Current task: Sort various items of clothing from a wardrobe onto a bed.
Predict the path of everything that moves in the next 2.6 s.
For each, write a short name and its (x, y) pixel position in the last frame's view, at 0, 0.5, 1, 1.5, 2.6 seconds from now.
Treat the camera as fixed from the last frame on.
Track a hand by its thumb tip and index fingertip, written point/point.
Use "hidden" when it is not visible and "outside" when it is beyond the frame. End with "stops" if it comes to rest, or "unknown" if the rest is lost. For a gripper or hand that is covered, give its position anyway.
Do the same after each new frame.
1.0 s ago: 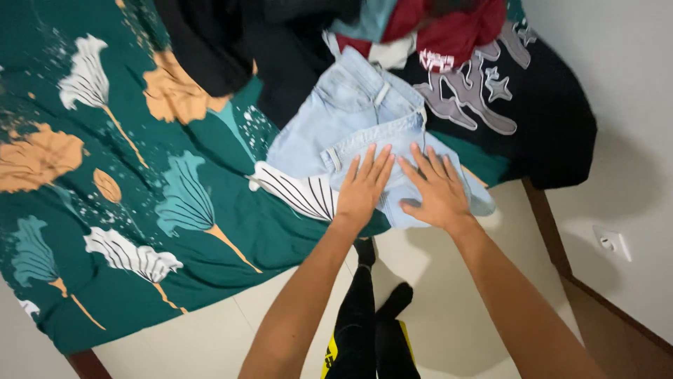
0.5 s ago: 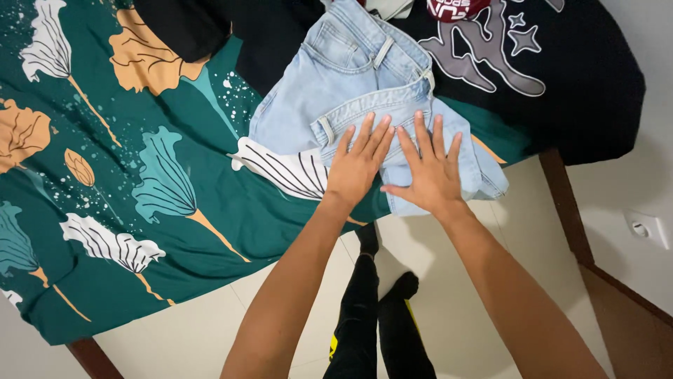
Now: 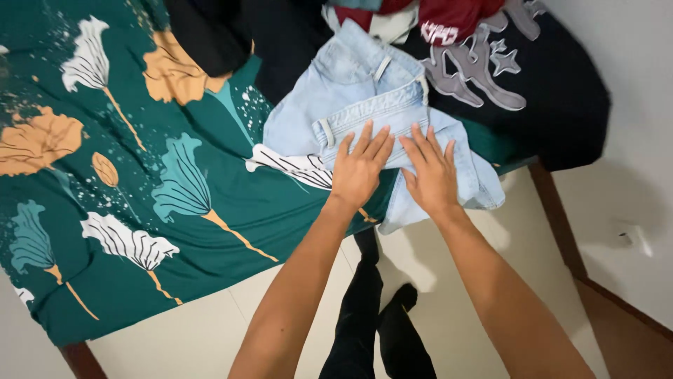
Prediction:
light blue denim shorts: (376, 124) (428, 143) (436, 107) hidden outside
left hand: (371, 163)/(391, 136) (398, 161)/(434, 112) (419, 183)/(591, 25) unknown
right hand: (404, 173)/(402, 138) (456, 175)/(463, 112) unknown

